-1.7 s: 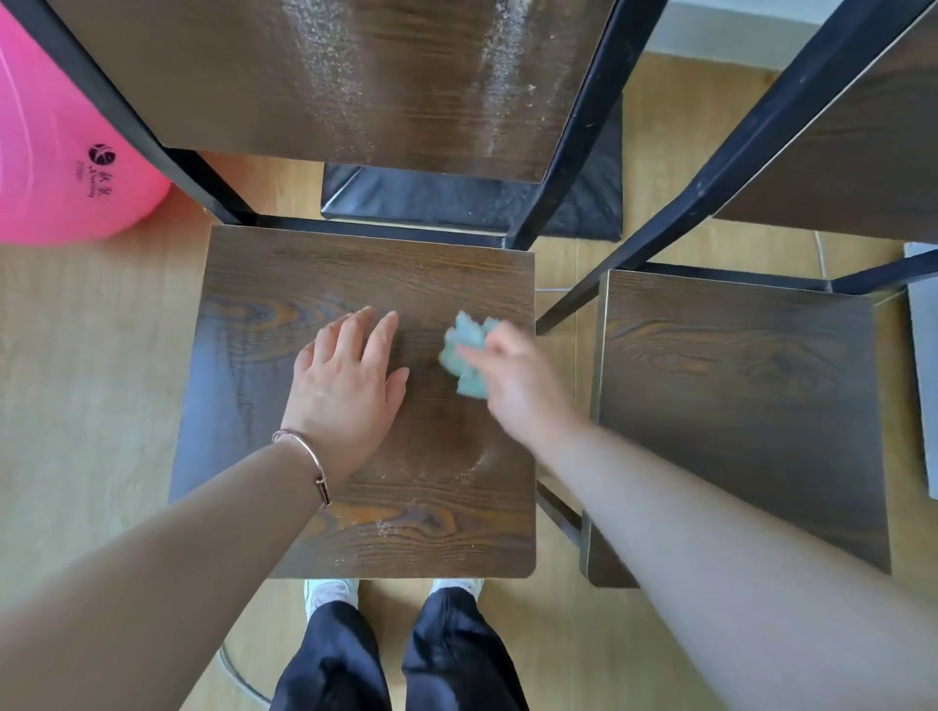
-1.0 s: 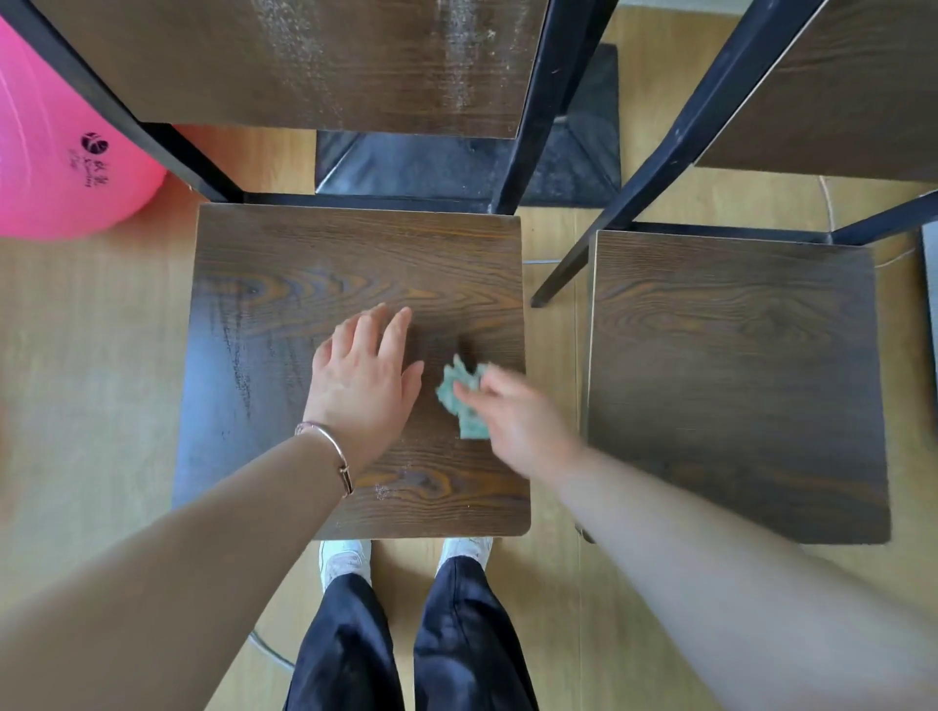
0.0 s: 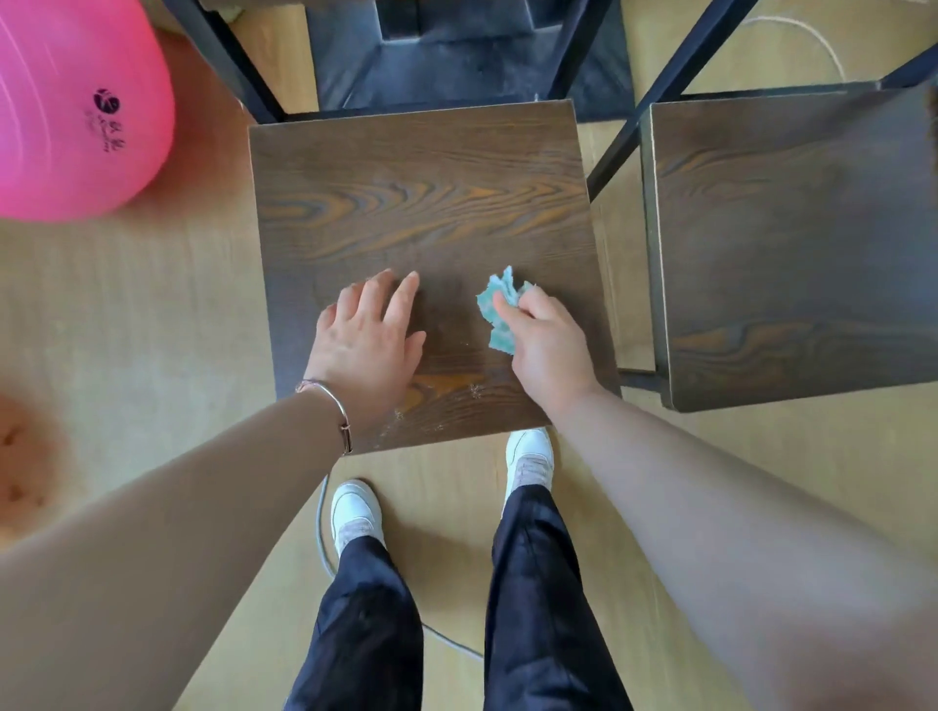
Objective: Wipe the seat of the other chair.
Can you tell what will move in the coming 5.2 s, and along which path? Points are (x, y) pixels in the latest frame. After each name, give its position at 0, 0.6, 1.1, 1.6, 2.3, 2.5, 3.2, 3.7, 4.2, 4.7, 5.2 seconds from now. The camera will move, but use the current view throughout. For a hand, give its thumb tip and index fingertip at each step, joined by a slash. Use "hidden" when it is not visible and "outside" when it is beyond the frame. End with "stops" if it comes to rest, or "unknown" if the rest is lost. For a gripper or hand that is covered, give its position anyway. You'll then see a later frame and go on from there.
small teal and white cleaning cloth: (501, 309) (590, 363) (480, 398) (309, 445) (421, 330) (343, 393) (373, 236) (270, 450) (479, 238) (545, 118) (486, 215)
left hand: (417, 333)/(405, 273) (392, 365)/(389, 301) (335, 380)/(325, 320) (244, 396)/(220, 342) (208, 428)/(185, 375) (198, 434)/(171, 381) (205, 411)/(178, 359) (195, 408)/(169, 358) (331, 347)/(308, 290) (478, 208)/(463, 149) (413, 274)/(394, 223)
right hand: (519, 342)/(503, 293) (610, 384)/(597, 347) (496, 443)/(481, 386) (332, 460)/(307, 431) (421, 351)/(414, 320) (350, 412)/(336, 384) (361, 243)/(369, 211) (258, 469)/(294, 462) (477, 244)/(472, 232) (549, 104)/(547, 103) (491, 219)/(485, 212)

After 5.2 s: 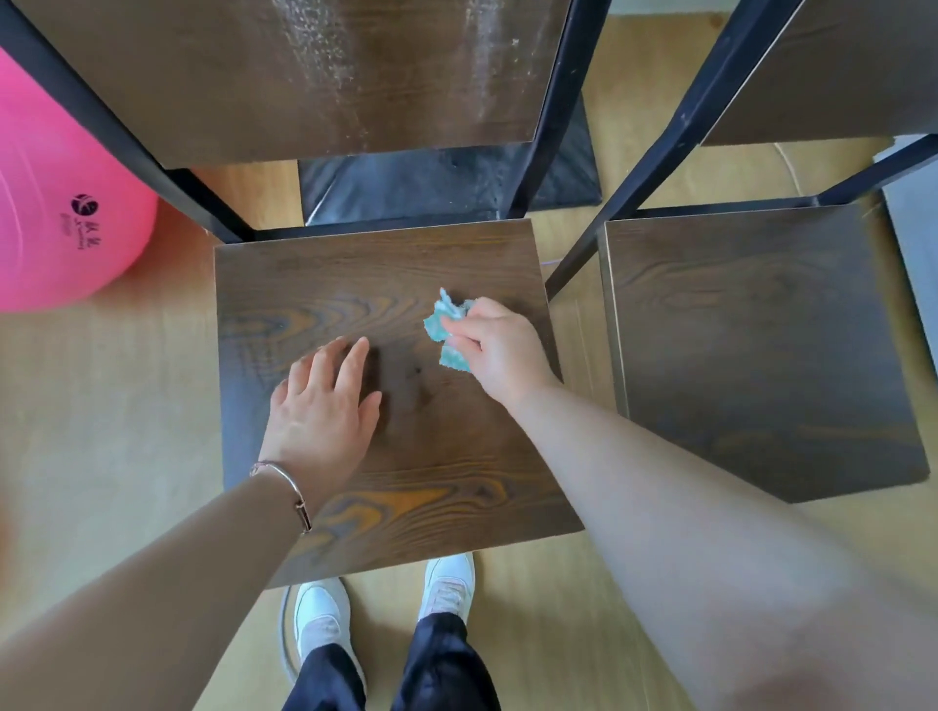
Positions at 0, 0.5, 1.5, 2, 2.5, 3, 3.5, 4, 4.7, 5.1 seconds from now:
small teal and white cleaning cloth: (448, 328) (439, 474) (538, 408) (553, 510) (352, 549) (175, 609) (370, 424) (416, 410) (416, 384) (415, 407)
left hand: (373, 393)/(355, 342) (350, 441)/(331, 387) (385, 421)/(369, 365) (360, 471)/(349, 414) (229, 498)/(208, 441) (84, 534)/(60, 476) (198, 471)/(187, 410) (333, 407)/(318, 358) (342, 428)/(327, 381) (329, 444)/(314, 398)
right hand: (453, 333)/(448, 325) (446, 480)/(437, 474) (542, 418)/(530, 402) (561, 515)/(555, 489) (361, 564)/(350, 532) (193, 612)/(176, 595) (370, 427)/(372, 409) (441, 387)/(439, 381) (398, 423)/(403, 418) (461, 395)/(468, 387)

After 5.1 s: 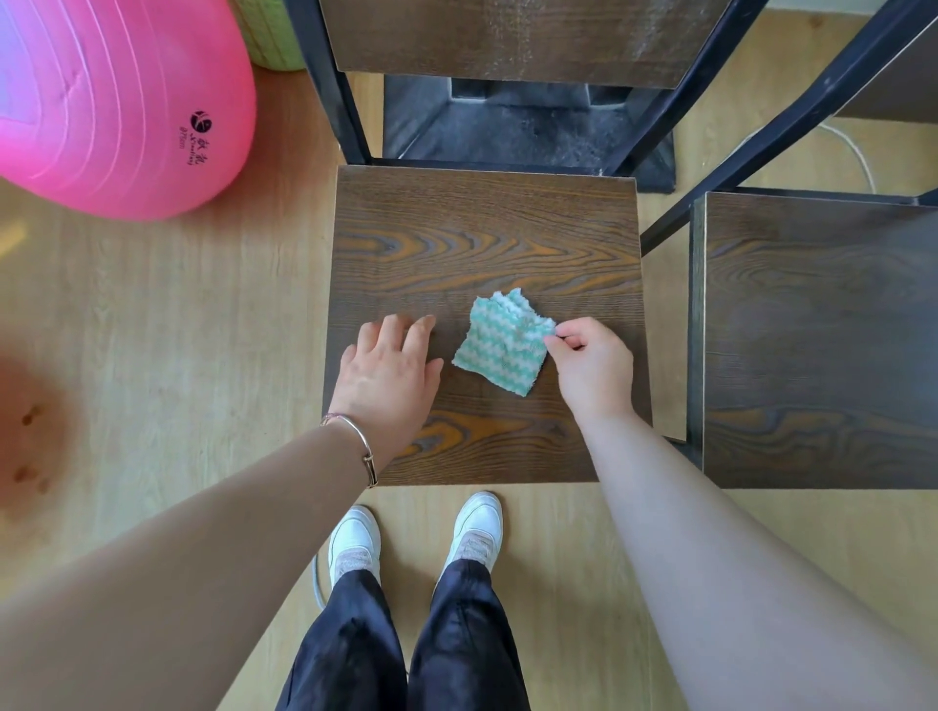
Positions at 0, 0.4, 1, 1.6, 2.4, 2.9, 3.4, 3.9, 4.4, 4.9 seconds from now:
small teal and white cleaning cloth: (504, 342) (521, 337) (512, 349) (507, 355) (470, 324) (463, 307) (590, 215) (481, 334) (414, 452) (573, 344)
left hand: (433, 356)/(421, 314) (436, 359)/(424, 314) (430, 373)/(421, 320) (446, 362)/(440, 361) (375, 340)/(359, 270) (361, 348)/(347, 283) (384, 306)/(374, 245) (371, 330)/(364, 270) (341, 384)/(335, 321) (380, 374)/(376, 319)
right hand: (551, 334)/(557, 329) (533, 356)/(546, 347) (542, 345)/(549, 310) (584, 359)/(567, 337) (491, 304)/(497, 297) (480, 311)/(462, 295) (587, 201)/(604, 196) (498, 345)/(477, 332) (432, 467)/(408, 448) (588, 359)/(570, 335)

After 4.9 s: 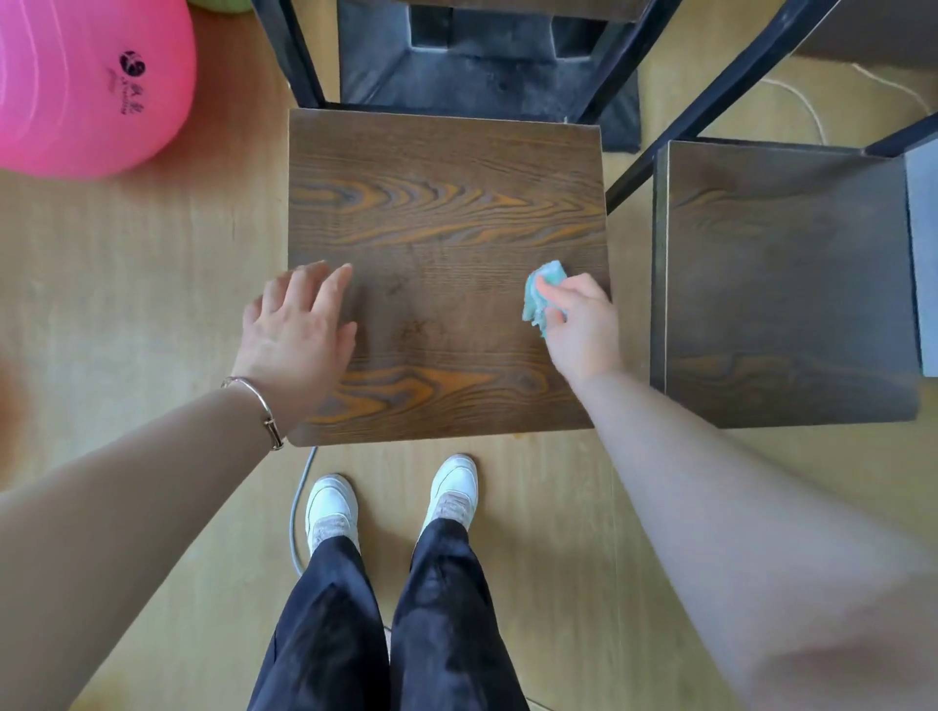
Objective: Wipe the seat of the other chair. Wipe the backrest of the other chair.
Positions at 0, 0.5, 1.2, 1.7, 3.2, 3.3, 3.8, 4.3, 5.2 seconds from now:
small teal and white cleaning cloth: (542, 295) (347, 432) (514, 405) (305, 426) (354, 245) (316, 261) (508, 138) (284, 200) outside
left hand: (346, 327)/(339, 270) (301, 334)/(294, 278) (274, 365)/(275, 310) (251, 293)/(244, 233) (279, 190)/(268, 140) (258, 189)/(244, 136) (273, 162)/(259, 104) (177, 188)/(153, 123) outside
right hand: (557, 309)/(539, 285) (371, 443)/(341, 427) (528, 423)/(513, 389) (322, 455)/(296, 415) (369, 276)/(346, 235) (333, 283)/(309, 247) (507, 141)/(521, 117) (288, 213)/(277, 196) (284, 31)/outside

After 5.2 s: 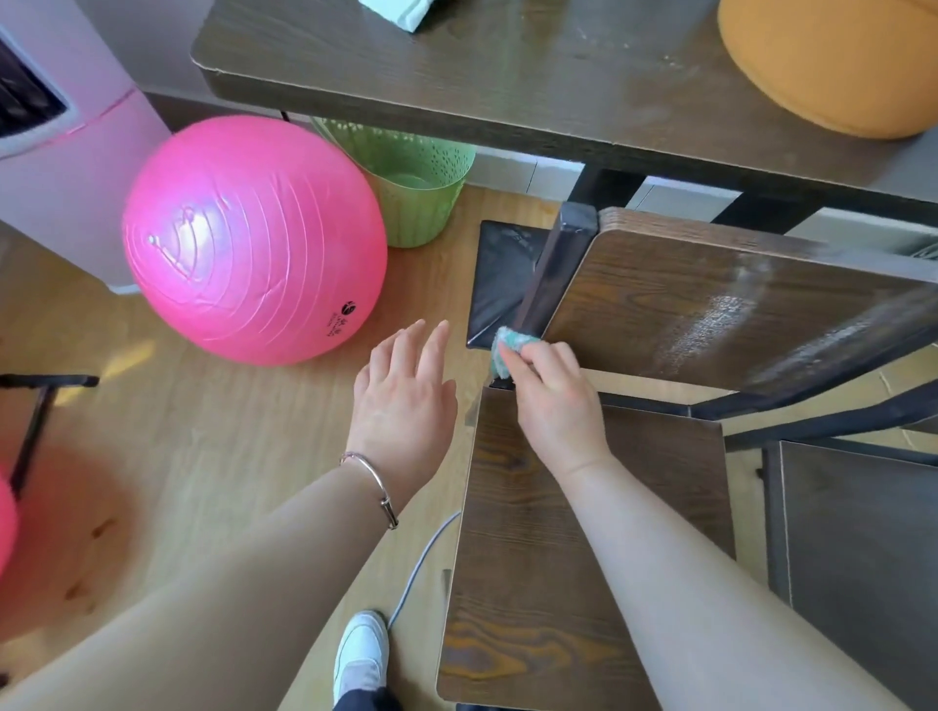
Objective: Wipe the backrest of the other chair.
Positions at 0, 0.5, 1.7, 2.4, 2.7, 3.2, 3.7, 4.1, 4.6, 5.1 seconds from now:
small teal and white cleaning cloth: (510, 350) (482, 395) (562, 359) (635, 355) (630, 362) (727, 271) (636, 383) (744, 320) (699, 359) (693, 380)
left hand: (443, 383)/(435, 324) (427, 412)/(417, 359) (561, 313)/(533, 236) (596, 349)/(616, 277) (588, 373)/(610, 303) (625, 358)/(644, 283) (595, 375)/(616, 309) (602, 389)/(626, 322) (623, 400)/(646, 337) (693, 317)/(734, 233)
right hand: (523, 385)/(514, 345) (496, 410)/(489, 386) (563, 361)/(564, 367) (643, 353)/(635, 360) (637, 365)/(629, 362) (725, 301)/(740, 268) (642, 387)/(639, 387) (750, 337)/(751, 321) (708, 369)/(705, 371) (702, 378)/(692, 375)

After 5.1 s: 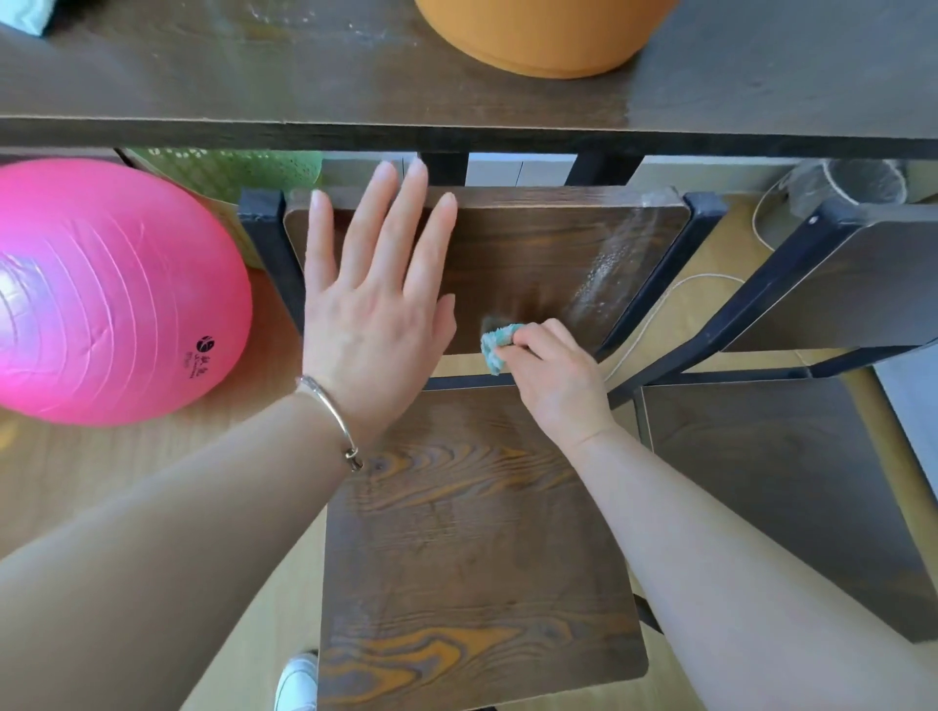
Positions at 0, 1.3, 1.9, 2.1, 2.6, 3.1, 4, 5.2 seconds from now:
small teal and white cleaning cloth: (501, 347) (629, 231) (577, 359) (618, 314) (619, 322) (562, 386) (550, 451) (589, 417)
left hand: (431, 286)/(428, 193) (501, 364)/(505, 275) (508, 418)/(502, 344) (516, 410)/(509, 335) (521, 412)/(516, 342) (504, 440)/(497, 374) (469, 487)/(460, 416) (463, 460)/(450, 380)
right hand: (506, 344)/(503, 343) (641, 256)/(638, 232) (578, 362)/(582, 369) (614, 323)/(616, 329) (630, 333)/(626, 323) (571, 385)/(569, 385) (565, 445)/(560, 427) (594, 401)/(601, 398)

